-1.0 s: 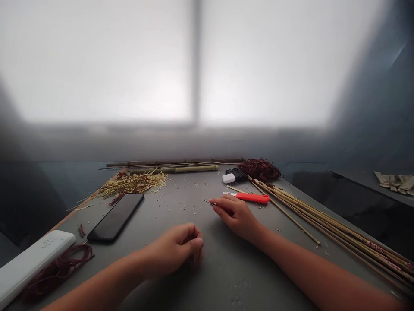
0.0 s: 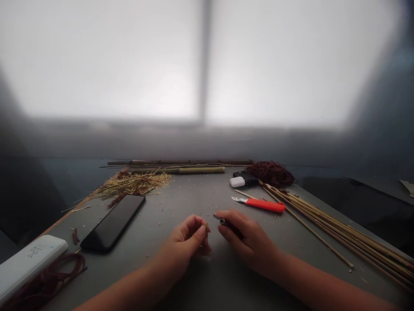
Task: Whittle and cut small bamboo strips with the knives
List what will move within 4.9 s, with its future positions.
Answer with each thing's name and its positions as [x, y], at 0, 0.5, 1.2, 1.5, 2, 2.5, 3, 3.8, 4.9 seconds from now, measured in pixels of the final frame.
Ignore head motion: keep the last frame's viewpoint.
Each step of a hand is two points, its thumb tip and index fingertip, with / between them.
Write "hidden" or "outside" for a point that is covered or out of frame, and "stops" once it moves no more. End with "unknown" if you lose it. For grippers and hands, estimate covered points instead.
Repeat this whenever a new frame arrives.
dark red-handled carving knife: [232, 227] [257, 217] stops
bright orange-handled knife: [261, 205] [256, 202] [257, 201] [250, 212] [252, 205] [213, 227] [213, 229] [215, 223] [214, 232]
small bamboo strip: [207, 229] [202, 225] [195, 221] [197, 223] [198, 225] [191, 225] [197, 227] [192, 227] [193, 232]
left hand: [212, 225]/[206, 234] [213, 223]/[212, 239] [207, 220]/[200, 239] [212, 227]/[201, 241] [215, 231]/[199, 240] [215, 232]/[201, 235] [217, 238]/[205, 243] [216, 223]/[191, 240] [221, 232]/[199, 246]
right hand: [221, 226]/[213, 220] [247, 200]/[243, 198] [250, 201]/[235, 190] [243, 217]/[229, 208] [243, 204]/[230, 195] [202, 226]/[193, 222] [205, 233]/[196, 227] [206, 221]/[199, 218] [206, 232]/[201, 234]

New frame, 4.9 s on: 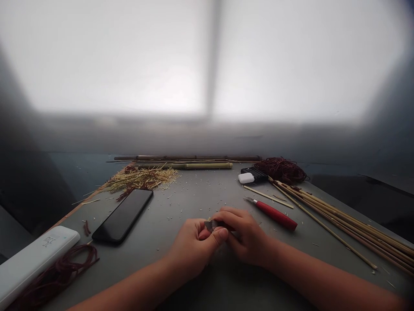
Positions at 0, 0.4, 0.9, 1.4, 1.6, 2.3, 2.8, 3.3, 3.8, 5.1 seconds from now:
bright orange-handled knife: [227, 228] [226, 222] [226, 229] [226, 224] [226, 230] [226, 221] [234, 229] [239, 225] [228, 228] [226, 217]
small bamboo strip: [205, 227] [204, 225] [206, 227] [205, 224] [207, 226] [206, 227] [219, 223] [219, 223] [212, 221] [207, 223]
left hand: [236, 228]/[211, 241] [228, 220]/[202, 237] [237, 233]/[212, 242] [227, 221]/[207, 238] [236, 232]/[216, 239] [226, 219]/[202, 237] [226, 224]/[220, 245] [228, 224]/[226, 245] [224, 233]/[216, 240] [228, 221]/[202, 237]
right hand: [219, 228]/[213, 230] [217, 220]/[212, 222] [220, 232]/[213, 234] [218, 221]/[212, 224] [219, 231]/[212, 235] [218, 219]/[213, 220] [221, 224]/[218, 228] [224, 221]/[220, 226] [222, 228]/[214, 229] [218, 215]/[217, 220]

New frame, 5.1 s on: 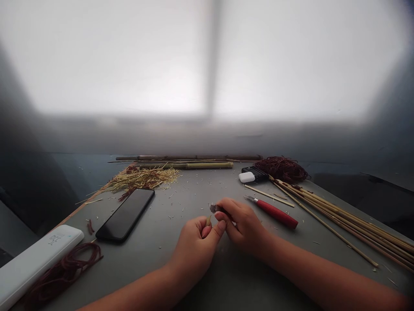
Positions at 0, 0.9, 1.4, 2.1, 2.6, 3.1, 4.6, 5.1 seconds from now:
bright orange-handled knife: [227, 216] [225, 222] [226, 227] [226, 220] [236, 226] [238, 223] [231, 229] [236, 204]
small bamboo strip: [208, 222] [205, 220] [209, 222] [210, 221] [216, 226] [217, 222] [213, 226] [211, 226]
left hand: [228, 219]/[204, 236] [229, 215]/[204, 234] [235, 228]/[216, 237] [228, 217]/[212, 237] [241, 236]/[221, 242] [228, 221]/[225, 246] [235, 227]/[220, 251] [227, 217]/[209, 251]
right hand: [219, 214]/[219, 219] [218, 218]/[218, 224] [218, 228]/[219, 234] [219, 213]/[219, 219] [221, 224]/[216, 225] [222, 219]/[219, 225] [222, 227]/[227, 235] [222, 202]/[229, 213]

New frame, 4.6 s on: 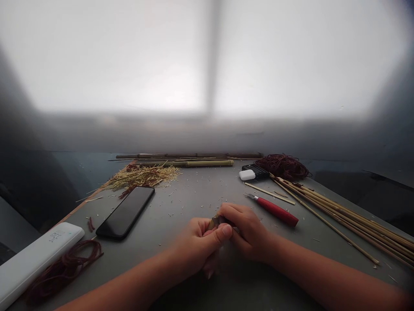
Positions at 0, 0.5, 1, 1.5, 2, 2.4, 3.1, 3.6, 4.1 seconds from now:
bright orange-handled knife: [231, 225] [236, 201] [235, 220] [228, 220] [230, 223] [230, 221] [228, 223] [229, 223] [237, 201]
small bamboo strip: [213, 223] [210, 222] [218, 215] [214, 216] [214, 218] [215, 216] [214, 217] [214, 221] [217, 234]
left hand: [235, 224]/[219, 247] [227, 214]/[209, 248] [223, 212]/[221, 228] [220, 211]/[214, 227] [227, 216]/[217, 229] [223, 214]/[214, 227] [220, 219]/[212, 222] [223, 222]/[214, 225] [227, 227]/[213, 231]
right hand: [221, 223]/[227, 231] [222, 199]/[228, 210] [222, 215]/[220, 220] [221, 223]/[215, 220] [218, 223]/[227, 231] [219, 217]/[225, 226] [219, 223]/[222, 228] [219, 224]/[223, 231] [225, 204]/[230, 214]

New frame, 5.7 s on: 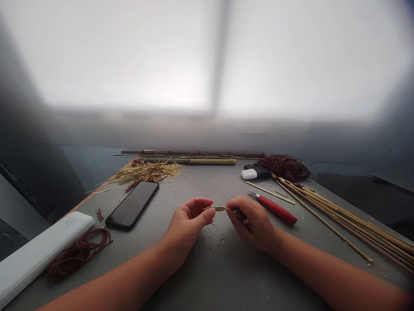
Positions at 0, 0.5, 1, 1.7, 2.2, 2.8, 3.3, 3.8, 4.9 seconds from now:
bright orange-handled knife: [242, 216] [236, 221] [231, 219] [232, 218] [230, 219] [236, 210] [239, 218] [231, 218] [230, 220]
small bamboo strip: [219, 209] [202, 200] [216, 212] [217, 214] [214, 215] [215, 214] [222, 214] [216, 213] [217, 215]
left hand: [217, 208]/[210, 202] [211, 197]/[207, 207] [223, 210]/[216, 224] [226, 212]/[217, 225] [225, 213]/[217, 221] [224, 211]/[218, 222] [229, 215]/[220, 225] [225, 212]/[217, 221] [225, 217]/[218, 225]
right hand: [229, 210]/[227, 214] [228, 236]/[221, 223] [222, 224]/[219, 223] [221, 214]/[228, 222] [220, 222]/[224, 227] [225, 213]/[225, 211] [227, 213]/[223, 214] [222, 221]/[219, 222] [222, 222]/[225, 227]

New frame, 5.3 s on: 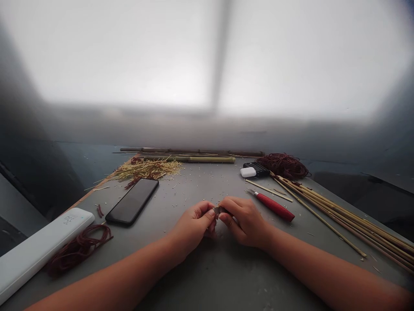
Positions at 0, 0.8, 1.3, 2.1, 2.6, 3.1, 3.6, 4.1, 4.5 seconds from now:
bright orange-handled knife: [230, 214] [231, 204] [228, 203] [230, 204] [233, 216] [235, 211] [228, 215] [229, 218] [230, 218]
small bamboo strip: [215, 209] [215, 213] [212, 204] [206, 198] [208, 204] [214, 208] [212, 210] [213, 213] [215, 213]
left hand: [226, 208]/[215, 219] [226, 209]/[214, 219] [220, 203]/[212, 211] [215, 199]/[210, 202] [214, 202]/[203, 203] [221, 209]/[215, 217] [219, 208]/[214, 220] [217, 212]/[213, 222] [217, 214]/[213, 225]
right hand: [220, 214]/[224, 220] [222, 200]/[226, 208] [221, 201]/[215, 196] [221, 204]/[219, 201] [217, 214]/[219, 212] [225, 211]/[220, 207] [219, 218]/[214, 215] [220, 222]/[218, 221] [220, 220]/[223, 223]

